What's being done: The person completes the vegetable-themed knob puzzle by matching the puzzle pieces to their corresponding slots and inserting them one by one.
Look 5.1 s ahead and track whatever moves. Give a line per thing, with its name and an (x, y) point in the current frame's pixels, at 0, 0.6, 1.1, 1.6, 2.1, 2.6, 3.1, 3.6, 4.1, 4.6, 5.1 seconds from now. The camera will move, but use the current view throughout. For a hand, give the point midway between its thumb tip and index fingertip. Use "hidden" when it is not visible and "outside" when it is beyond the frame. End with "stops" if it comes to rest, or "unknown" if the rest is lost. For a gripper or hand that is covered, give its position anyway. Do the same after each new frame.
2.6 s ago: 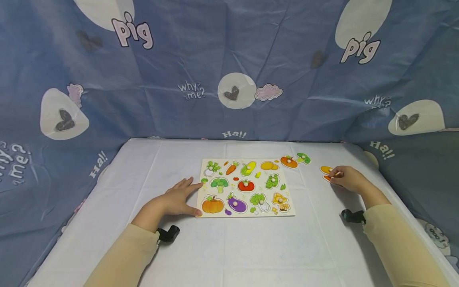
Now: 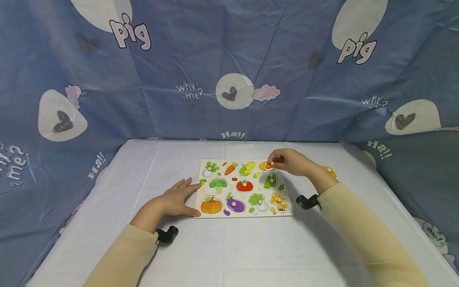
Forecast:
orange carrot puzzle piece: (271, 166) (246, 166) (233, 169) stops
right hand: (265, 166) (240, 166) (228, 169) (224, 171) (223, 171) (223, 171) (223, 171) (234, 167) (252, 164) (273, 165) (295, 164)

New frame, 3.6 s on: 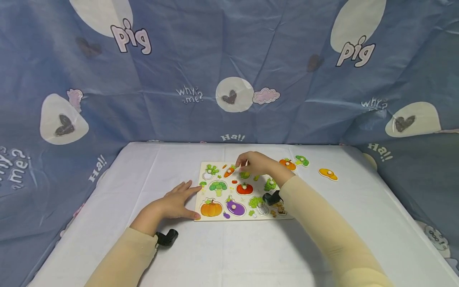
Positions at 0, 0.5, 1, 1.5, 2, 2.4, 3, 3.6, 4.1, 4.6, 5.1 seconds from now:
yellow potato puzzle piece: (328, 174) (328, 174) (328, 174) (328, 174) (328, 174) (328, 174) (327, 173) (327, 173) (326, 174) (321, 174) (310, 169)
right hand: (234, 169) (252, 166) (272, 167) (295, 166) (315, 168) (321, 169) (323, 172) (322, 173) (321, 174) (316, 173) (304, 170)

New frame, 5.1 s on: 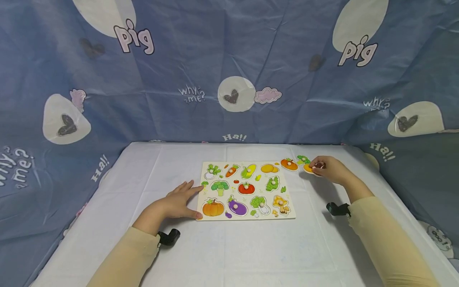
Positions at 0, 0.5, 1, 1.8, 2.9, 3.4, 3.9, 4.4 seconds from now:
yellow potato puzzle piece: (312, 169) (295, 166) (282, 166) (269, 168) stops
right hand: (306, 170) (290, 166) (277, 166) (263, 167) (263, 168) (265, 166) (275, 162) (286, 161)

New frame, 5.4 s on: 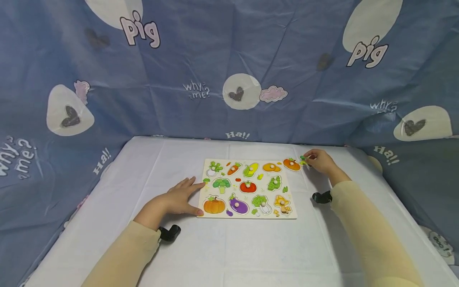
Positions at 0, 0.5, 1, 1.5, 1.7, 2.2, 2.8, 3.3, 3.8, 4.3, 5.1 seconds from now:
green broccoli puzzle piece: (304, 160) (304, 160) (304, 160) (304, 160) (303, 160) (302, 162) (292, 167) (276, 172) (258, 177) (240, 181) (222, 184)
right hand: (300, 158) (300, 159) (300, 160) (300, 160) (300, 159) (298, 161) (287, 168) (270, 172) (252, 178) (235, 180) (216, 183)

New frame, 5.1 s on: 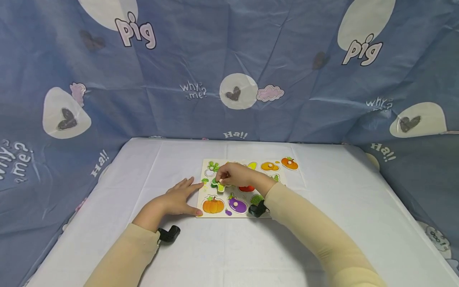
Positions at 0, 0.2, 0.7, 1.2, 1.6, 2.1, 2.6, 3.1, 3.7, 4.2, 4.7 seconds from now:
right hand: (215, 183) (214, 184) (213, 185) (213, 186) (214, 183) (221, 177) (240, 169) (270, 162) (284, 160) stops

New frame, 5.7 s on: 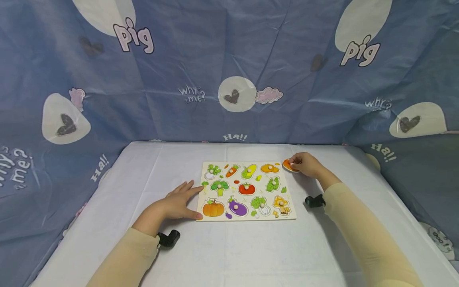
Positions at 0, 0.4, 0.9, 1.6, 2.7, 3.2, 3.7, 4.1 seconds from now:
orange pumpkin puzzle piece: (290, 166) (290, 169) (282, 177) (259, 188) (223, 200) (215, 205) (212, 209) (212, 209)
right hand: (285, 165) (285, 169) (276, 177) (252, 188) (217, 201) (210, 204) (206, 209) (206, 210)

